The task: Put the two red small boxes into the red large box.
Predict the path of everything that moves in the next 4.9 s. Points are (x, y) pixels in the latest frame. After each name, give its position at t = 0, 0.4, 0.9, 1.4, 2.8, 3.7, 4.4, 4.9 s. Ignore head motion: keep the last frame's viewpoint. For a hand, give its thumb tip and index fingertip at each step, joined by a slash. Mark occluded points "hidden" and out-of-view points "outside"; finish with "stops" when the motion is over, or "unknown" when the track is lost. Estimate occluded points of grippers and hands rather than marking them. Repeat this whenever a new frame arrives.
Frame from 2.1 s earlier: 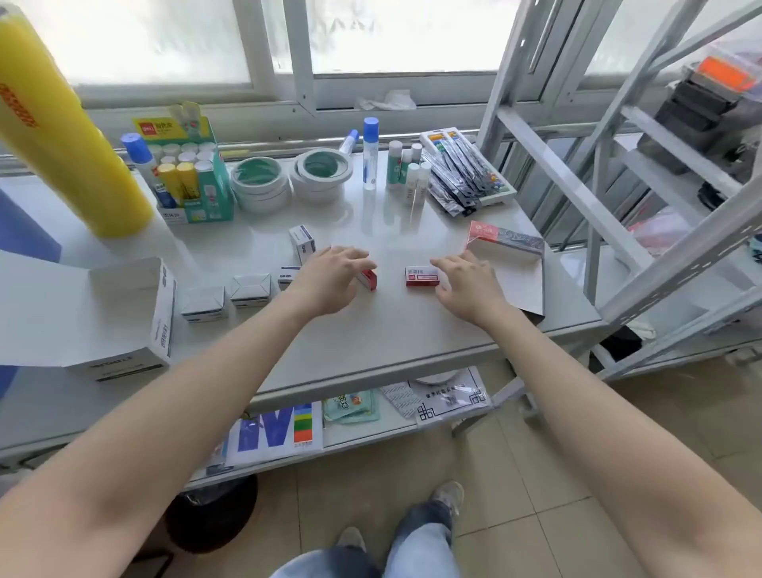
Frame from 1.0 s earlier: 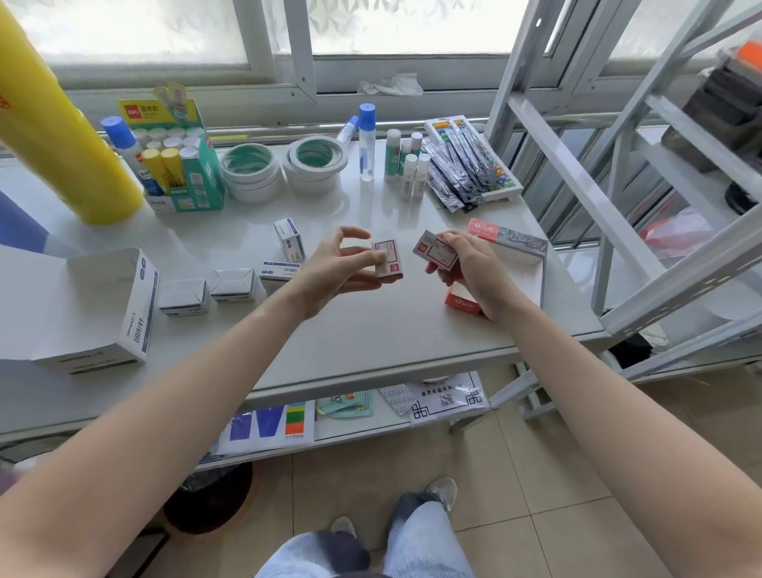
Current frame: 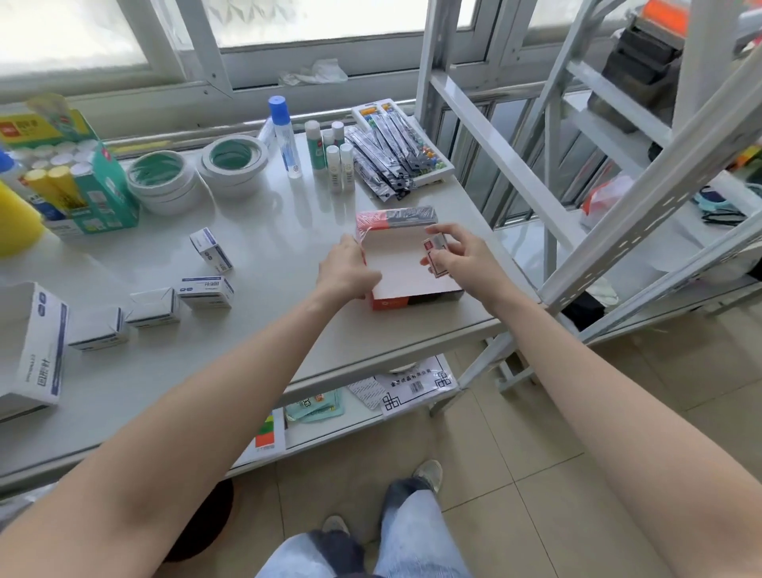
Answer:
small red staple box: (360, 241) (290, 300) (276, 284) (275, 284) (306, 273) (311, 270) (308, 271) (305, 273)
small red staple box: (437, 254) (339, 279) (310, 273) (304, 275) (348, 265) (335, 265) stops
large red open box: (407, 260) (337, 297) (324, 297) (323, 296) (337, 291) (334, 290) stops
small white paperclip box: (206, 291) (206, 291) (206, 291) (206, 291) (206, 291) (206, 291) (206, 291) (219, 282)
left hand: (366, 273)/(359, 259) (314, 324)/(303, 318) (294, 298)/(274, 276) (292, 299)/(275, 278) (316, 274)/(290, 224) (322, 278)/(296, 232) (253, 264)/(251, 227) (166, 321)/(155, 284)
right hand: (437, 250)/(425, 229) (344, 272)/(350, 255) (320, 284)/(330, 259) (310, 280)/(324, 270) (355, 270)/(350, 252) (352, 267)/(347, 262) (294, 262)/(281, 241) (221, 297)/(222, 272)

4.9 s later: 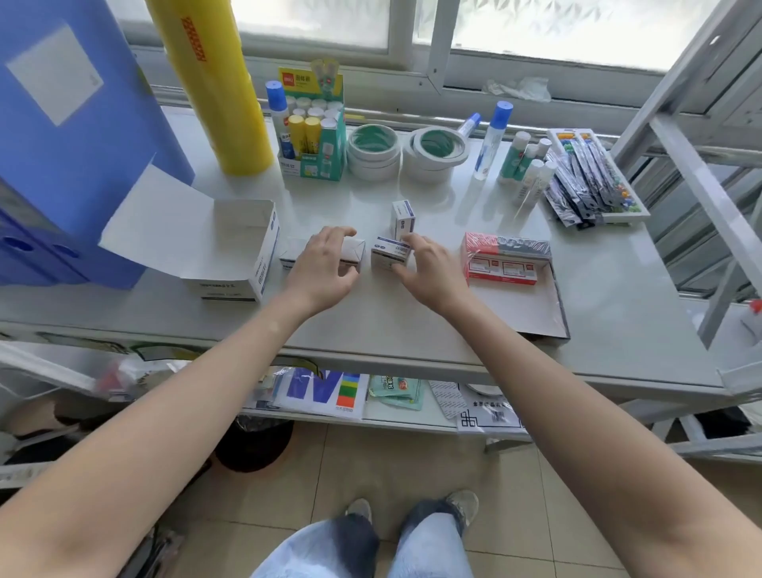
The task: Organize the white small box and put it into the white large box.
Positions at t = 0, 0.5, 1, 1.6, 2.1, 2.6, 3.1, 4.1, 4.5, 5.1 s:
large white lidded box: (232, 248) (232, 248) (232, 248) (232, 248) (232, 248) (232, 248) (232, 248) (314, 232) stops
small white paperclip box: (351, 250) (345, 254) (339, 257) (344, 236) (354, 234) (345, 240) (327, 238) (332, 239) (303, 232) (271, 243)
small white paperclip box: (391, 250) (381, 232) (370, 239) (397, 250) (398, 226) (352, 214) (343, 225) (350, 220) (317, 217) (286, 231)
left hand: (352, 268)/(352, 234) (397, 272)/(373, 209) (351, 271)/(339, 205) (347, 249)/(336, 213) (368, 257)/(345, 230) (362, 252)/(344, 226) (339, 256)/(317, 203) (314, 266)/(341, 253) (284, 247)/(254, 213) (290, 254)/(289, 227)
right hand: (399, 263)/(403, 242) (387, 248)/(400, 238) (367, 244)/(383, 230) (388, 244)/(397, 236) (390, 220)/(394, 211) (339, 239)/(348, 209) (338, 252)/(340, 226) (340, 245)/(358, 226) (309, 235)/(320, 212) (293, 250)/(281, 215)

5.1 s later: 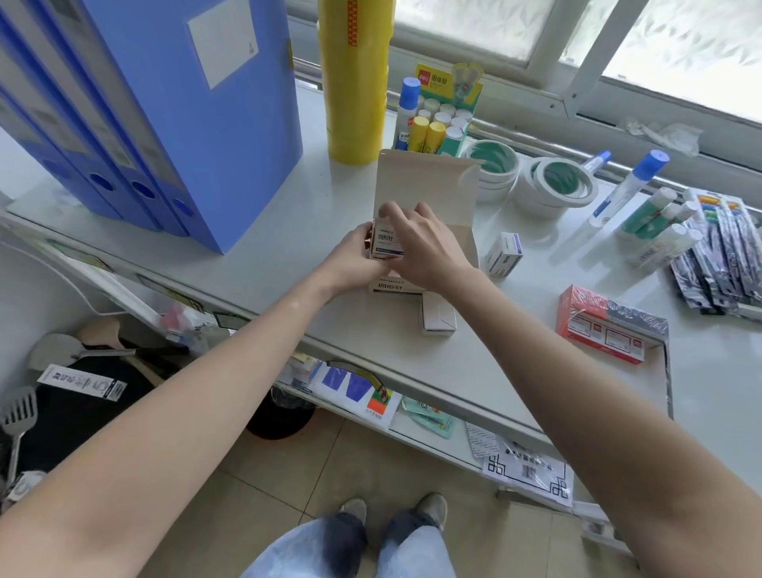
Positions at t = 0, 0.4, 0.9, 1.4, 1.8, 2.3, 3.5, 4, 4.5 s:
small white paperclip box: (438, 313) (438, 313) (438, 313) (438, 313) (438, 313) (441, 317) (508, 277) (472, 259) (469, 263)
small white paperclip box: (373, 244) (383, 250) (395, 256) stops
left hand: (388, 262)/(392, 232) (391, 259)/(367, 220) (389, 262)/(379, 243) (382, 258)/(376, 245) (408, 244)/(388, 196) (455, 346)/(460, 295) (521, 275)/(501, 239) (489, 287)/(479, 248) (483, 290)/(474, 253)
right hand: (390, 256)/(388, 218) (387, 258)/(401, 207) (405, 254)/(415, 252) (408, 258)/(415, 256) (434, 235)/(429, 235) (495, 289)/(489, 275) (503, 300)/(529, 248) (524, 278)/(529, 210) (503, 262)/(521, 234)

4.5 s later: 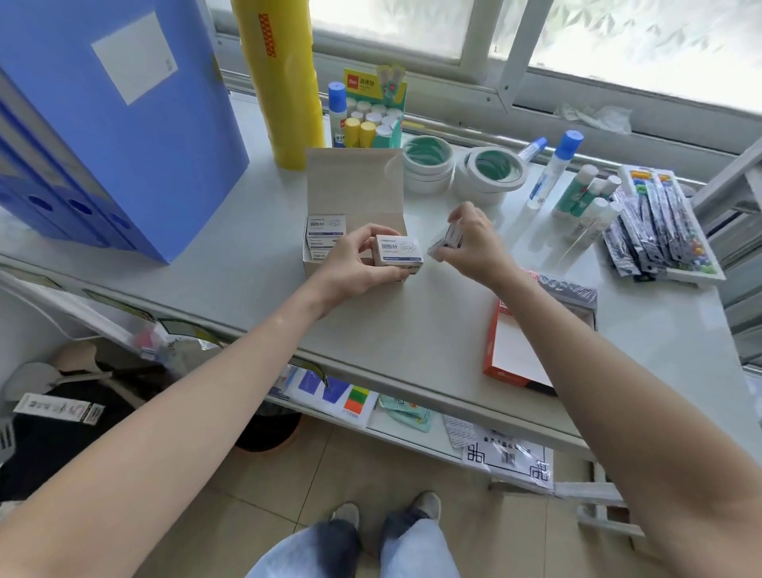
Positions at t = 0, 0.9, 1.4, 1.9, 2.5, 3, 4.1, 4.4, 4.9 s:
small white paperclip box: (398, 250) (402, 252) (380, 243) (383, 228) (356, 245) (357, 252) (364, 250) stops
small white paperclip box: (449, 238) (428, 243) (399, 230) (401, 217) (364, 234) (357, 233) (361, 228) stops
left hand: (408, 274)/(400, 241) (415, 278)/(414, 226) (385, 268)/(387, 210) (340, 211)/(320, 176) (330, 255)/(314, 220) (321, 257)/(314, 220) (330, 258)/(316, 225) (343, 255)/(320, 227) (347, 253)/(322, 224)
right hand: (437, 248)/(452, 220) (418, 269)/(408, 227) (388, 258)/(382, 204) (387, 245)/(403, 220) (361, 252)/(368, 232) (353, 263)/(360, 220) (386, 239)/(381, 208) (392, 237)/(383, 211) (389, 229)/(381, 214)

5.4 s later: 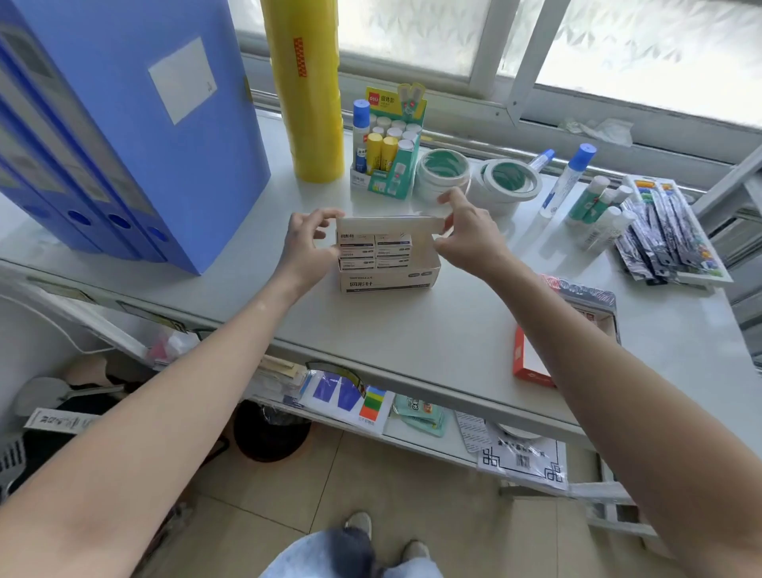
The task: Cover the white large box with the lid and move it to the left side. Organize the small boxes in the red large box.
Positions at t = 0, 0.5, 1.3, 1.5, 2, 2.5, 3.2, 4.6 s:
large white lidded box: (388, 253) (388, 260) (390, 260) (391, 261) (388, 258) (333, 235) (300, 226) (305, 227)
left hand: (341, 245)/(345, 216) (354, 258)/(348, 235) (382, 297)/(359, 248) (378, 288)/(342, 239) (357, 261)/(357, 262) (302, 237)/(310, 229) (268, 224)/(256, 212) (519, 318)/(523, 291)
right hand: (446, 238)/(438, 205) (433, 249)/(421, 233) (400, 299)/(404, 252) (408, 285)/(414, 237) (427, 256)/(423, 259) (366, 243)/(368, 244) (336, 238)/(353, 233) (598, 334)/(595, 316)

